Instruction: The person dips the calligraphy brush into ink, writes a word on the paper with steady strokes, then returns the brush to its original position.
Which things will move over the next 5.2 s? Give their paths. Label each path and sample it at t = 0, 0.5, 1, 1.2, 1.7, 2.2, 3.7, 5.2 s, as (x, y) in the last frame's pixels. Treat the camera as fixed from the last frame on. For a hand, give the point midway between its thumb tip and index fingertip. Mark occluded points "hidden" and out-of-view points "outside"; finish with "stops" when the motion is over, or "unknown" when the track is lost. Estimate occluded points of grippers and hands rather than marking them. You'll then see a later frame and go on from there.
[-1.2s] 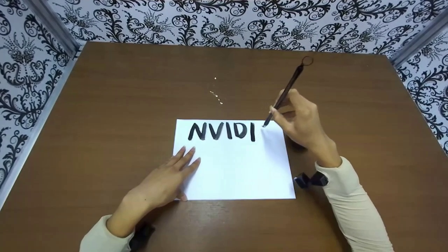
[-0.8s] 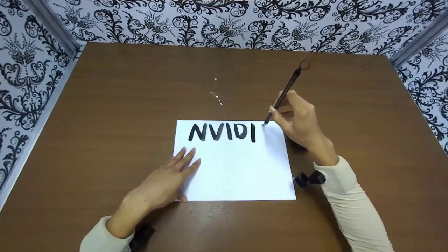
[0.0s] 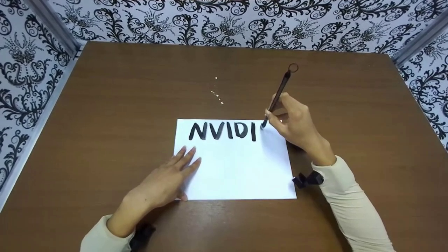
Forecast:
dark calligraphy brush: (277, 99) (272, 103) (270, 104) (268, 106) (302, 87) (291, 92) (285, 99) (291, 92)
right hand: (271, 110) (266, 114) (264, 117) (263, 118) (291, 99) (282, 103) (280, 111) (283, 101)

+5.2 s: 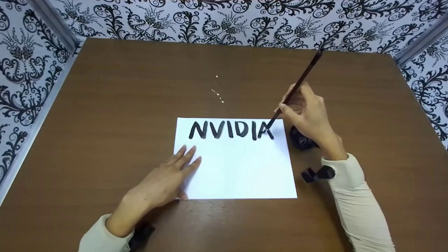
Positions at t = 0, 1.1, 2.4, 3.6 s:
dark calligraphy brush: (293, 92) (296, 89) (337, 78) (320, 127)
right hand: (285, 101) (288, 100) (331, 78) (322, 118)

